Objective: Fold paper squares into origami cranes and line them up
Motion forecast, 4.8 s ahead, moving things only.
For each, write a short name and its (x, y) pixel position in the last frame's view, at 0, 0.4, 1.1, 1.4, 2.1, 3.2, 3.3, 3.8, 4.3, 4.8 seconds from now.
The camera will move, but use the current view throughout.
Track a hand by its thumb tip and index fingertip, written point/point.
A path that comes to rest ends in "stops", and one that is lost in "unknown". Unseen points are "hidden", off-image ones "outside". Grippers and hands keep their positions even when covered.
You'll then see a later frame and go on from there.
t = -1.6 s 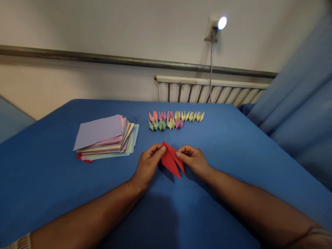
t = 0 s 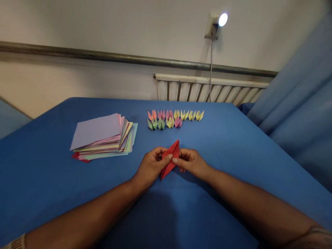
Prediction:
red folded origami paper: (170, 159) (172, 162) (172, 156) (171, 153) (172, 152) (169, 157) (169, 157) (170, 160) (173, 157) (175, 156)
left hand: (174, 156)/(172, 155) (177, 160)/(173, 158) (174, 157)/(169, 151) (171, 153)/(166, 148) (171, 154)/(165, 145) (171, 154)/(169, 152) (171, 153)/(170, 151) (173, 156)/(171, 156) (166, 148)/(165, 150) (164, 148)/(165, 146)
right hand: (171, 160)/(173, 161) (181, 148)/(181, 155) (183, 143)/(183, 152) (183, 144)/(183, 151) (176, 150)/(180, 158) (174, 159)/(177, 164) (174, 159)/(176, 158) (171, 159)/(173, 165) (172, 157)/(176, 162) (176, 156)/(176, 161)

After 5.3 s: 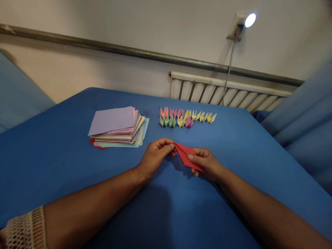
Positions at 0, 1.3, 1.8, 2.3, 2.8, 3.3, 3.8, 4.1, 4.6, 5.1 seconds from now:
red folded origami paper: (187, 156) (183, 156) (183, 155) (181, 155) (179, 149) (179, 144) (178, 143) (179, 143) (180, 146) (180, 150)
left hand: (176, 146)/(176, 147) (174, 145)/(175, 149) (178, 147)/(176, 150) (173, 141)/(177, 149) (178, 147)/(172, 145) (176, 144)/(170, 143) (175, 143)/(169, 141) (175, 143)/(170, 142) (176, 144)/(172, 142) (175, 148)/(174, 146)
right hand: (187, 157)/(187, 162) (184, 157)/(187, 162) (183, 156)/(186, 162) (182, 157)/(185, 162) (186, 149)/(187, 153) (192, 143)/(191, 145) (196, 140)/(193, 146) (192, 143)/(192, 143) (194, 141)/(193, 149) (191, 148)/(195, 154)

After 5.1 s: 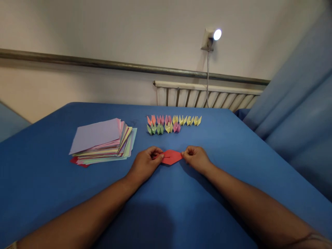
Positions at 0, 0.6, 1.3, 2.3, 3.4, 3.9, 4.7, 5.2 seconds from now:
left hand: (165, 156)/(164, 155) (163, 160)/(164, 152) (176, 198)/(168, 167) (169, 171)/(172, 165) (167, 164)/(169, 165) (162, 169)/(171, 167) (169, 162)/(169, 152) (166, 164)/(171, 160)
right hand: (181, 153)/(185, 159) (173, 182)/(170, 164) (175, 181)/(170, 163) (175, 174)/(172, 164) (179, 163)/(178, 164) (178, 166)/(173, 169) (180, 169)/(173, 168) (180, 170)/(173, 168)

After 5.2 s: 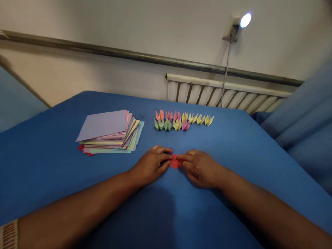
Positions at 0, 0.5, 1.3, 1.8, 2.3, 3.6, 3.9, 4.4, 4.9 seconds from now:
red folded origami paper: (175, 161) (176, 161) (175, 161) (176, 160) (175, 160) (174, 161) (172, 157) (168, 156) (170, 159)
left hand: (170, 163)/(176, 160) (174, 166)/(176, 165) (174, 163)/(173, 164) (170, 158)/(173, 158) (166, 166)/(170, 165) (171, 163)/(167, 165) (170, 159)/(172, 152) (161, 158)/(167, 158) (166, 165)/(167, 166)
right hand: (186, 171)/(177, 168) (179, 169)/(176, 166) (178, 164)/(177, 163) (180, 157)/(178, 157) (184, 156)/(186, 159) (176, 159)/(178, 156) (173, 158)/(173, 152) (173, 158)/(171, 158) (175, 166)/(171, 164)

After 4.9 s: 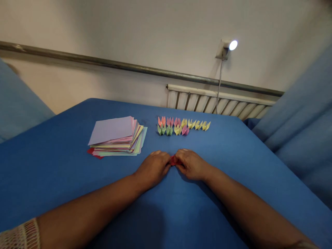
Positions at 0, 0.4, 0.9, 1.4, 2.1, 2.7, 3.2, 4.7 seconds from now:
left hand: (170, 165)/(171, 167) (171, 164)/(171, 167) (167, 163)/(168, 165) (171, 164)/(173, 164) (169, 161)/(172, 162) (173, 166)/(174, 166) (174, 164)/(174, 166) (173, 159)/(171, 162)
right hand: (179, 166)/(175, 165) (178, 166)/(179, 168) (181, 170)/(173, 169) (181, 175)/(172, 168) (182, 174)/(174, 167) (178, 167)/(175, 167) (180, 163)/(178, 166) (179, 161)/(178, 162)

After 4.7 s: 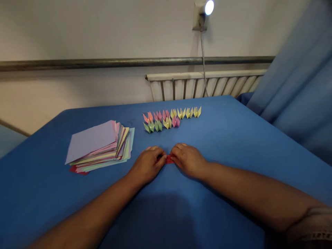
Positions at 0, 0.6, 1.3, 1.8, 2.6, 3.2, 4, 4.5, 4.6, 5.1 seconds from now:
red folded origami paper: (170, 159) (168, 160) (166, 159) (168, 160) (167, 160) (169, 159) (168, 160) (167, 153) (163, 147) (162, 154)
left hand: (166, 156)/(165, 161) (165, 157)/(166, 159) (164, 162)/(166, 161) (164, 161)/(165, 162) (166, 160)/(166, 162) (165, 160)/(166, 162) (166, 159)/(168, 157) (165, 156)/(164, 159) (162, 150)/(161, 153) (162, 151)/(160, 151)
right hand: (172, 157)/(172, 158) (171, 159)/(172, 159) (169, 160)/(171, 161) (171, 161)/(172, 159) (171, 161)/(171, 159) (171, 160)/(172, 156) (169, 158)/(171, 156) (167, 154)/(167, 147) (165, 149)/(172, 134) (164, 152)/(168, 156)

